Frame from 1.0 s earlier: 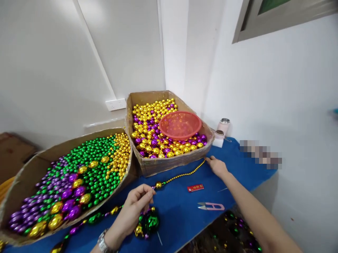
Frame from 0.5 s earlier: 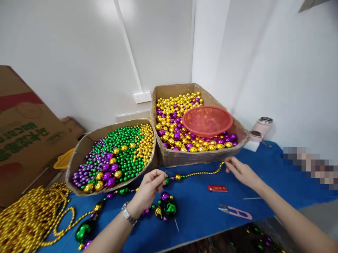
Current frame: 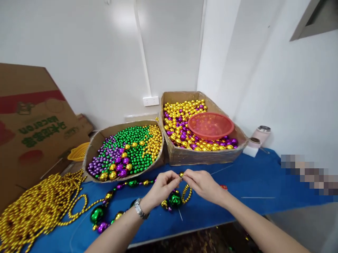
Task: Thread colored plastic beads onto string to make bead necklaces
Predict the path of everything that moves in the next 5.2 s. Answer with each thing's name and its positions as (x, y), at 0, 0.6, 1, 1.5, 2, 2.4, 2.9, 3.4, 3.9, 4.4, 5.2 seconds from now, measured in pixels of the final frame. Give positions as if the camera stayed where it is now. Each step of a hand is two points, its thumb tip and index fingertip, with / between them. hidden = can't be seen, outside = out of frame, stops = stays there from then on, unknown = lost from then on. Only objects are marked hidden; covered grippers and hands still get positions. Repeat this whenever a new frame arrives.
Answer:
green, purple and gold bead necklace: (153, 197) (148, 203) (154, 205) (149, 211) (138, 196) (143, 224) (148, 215) (150, 212) (153, 211) stops
left hand: (180, 179)/(179, 184) (184, 183)/(184, 187) (185, 185)/(183, 188) (187, 167)/(187, 171) (188, 139)/(183, 147) (193, 185)/(189, 187) unknown
right hand: (183, 176)/(184, 181) (181, 181)/(172, 170) (188, 180)/(188, 182) (197, 146)/(195, 153) (247, 19)/(266, 17) (169, 82)/(169, 98) (157, 173)/(156, 168) (189, 177)/(189, 182) (187, 181)/(187, 187) (187, 183)/(187, 190) (181, 180)/(176, 183)

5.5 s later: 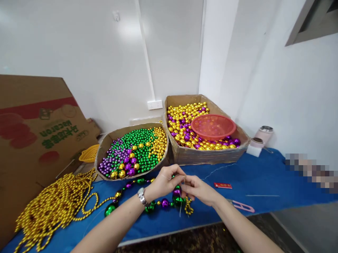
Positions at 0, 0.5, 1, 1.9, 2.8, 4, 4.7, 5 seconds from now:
green, purple and gold bead necklace: (165, 202) (164, 201) (164, 201) (164, 201) (162, 201) (150, 175) (144, 176) (159, 206)
left hand: (184, 176)/(184, 178) (184, 174)/(183, 178) (186, 176)/(183, 178) (161, 173)/(160, 178) (161, 165)/(159, 174) (123, 59)/(123, 76) (77, 38)/(73, 56) (126, 113)/(120, 126)
right hand: (180, 183)/(178, 187) (192, 175)/(192, 181) (187, 187)/(187, 192) (196, 178)/(197, 184) (206, 164)/(208, 172) (174, 105)/(188, 113) (154, 87)/(175, 96) (169, 135)/(179, 142)

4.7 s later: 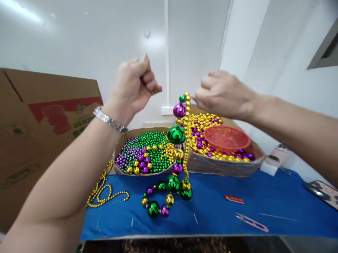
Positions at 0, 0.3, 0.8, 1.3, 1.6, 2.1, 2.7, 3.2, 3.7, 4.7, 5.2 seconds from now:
green, purple and gold bead necklace: (177, 167) (184, 197) (186, 204) (187, 205) (186, 205) (184, 205) (182, 204) (180, 204) (179, 203) stops
left hand: (150, 61)/(147, 73) (164, 115)/(157, 125) (194, 170)/(194, 167) (193, 175)/(196, 172) (192, 175)/(198, 174) (192, 174)/(191, 178) (182, 170)/(182, 173) (183, 184)/(186, 187) (172, 172)/(173, 172) (179, 186)/(180, 187) (172, 179)/(174, 185)
right hand: (192, 98)/(207, 106) (192, 138)/(200, 145) (201, 167)/(209, 173) (204, 177)/(206, 187) (199, 183)/(192, 178) (198, 176)/(192, 167) (190, 191)/(185, 190) (187, 175)/(185, 178) (187, 176)/(186, 180) (185, 182)/(184, 186) (190, 179)/(190, 183)

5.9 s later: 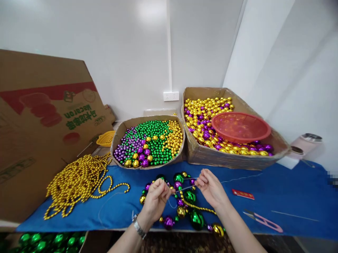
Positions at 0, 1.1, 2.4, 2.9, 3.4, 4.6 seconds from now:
left hand: (165, 181)/(163, 191) (174, 178)/(180, 180) (175, 178)/(177, 183) (176, 180)/(177, 187) (178, 183)/(178, 190) (169, 187)/(167, 193)
right hand: (202, 170)/(205, 174) (196, 177)/(193, 179) (180, 189)/(177, 188) (174, 188)/(172, 188) (173, 185)/(171, 188) (198, 175)/(200, 183)

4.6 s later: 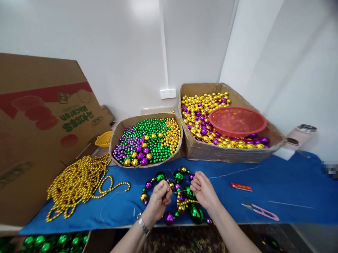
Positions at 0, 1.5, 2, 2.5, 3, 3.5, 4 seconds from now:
pink thread snips: (261, 211) (257, 210) (257, 209) (218, 195) (201, 190) (202, 191) (233, 201)
left hand: (168, 183)/(166, 189) (188, 186)/(191, 179) (189, 190)/(191, 176) (193, 193)/(196, 177) (194, 195)/(197, 178) (195, 197)/(199, 179) (187, 184)/(188, 167)
right hand: (196, 170)/(199, 178) (258, 210)/(253, 206) (263, 213)/(261, 212) (218, 191)/(212, 190) (199, 189)/(198, 194) (198, 190)/(198, 196) (232, 198)/(230, 195)

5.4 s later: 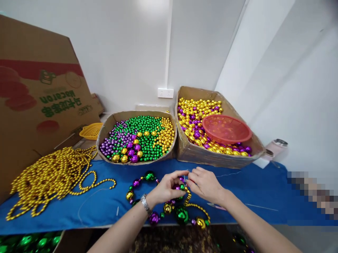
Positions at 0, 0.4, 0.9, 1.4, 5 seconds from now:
green, purple and gold bead necklace: (168, 205) (168, 205) (167, 204) (171, 196) hidden
red lighter: (189, 181) (189, 181) (210, 192) (230, 203) (230, 203)
left hand: (188, 195)/(189, 173) (189, 195)/(189, 173) (187, 177)/(186, 155) (213, 141)/(204, 108) outside
right hand: (187, 179)/(191, 183) (186, 181)/(191, 182) (213, 193)/(216, 197) (181, 180)/(182, 163) unknown

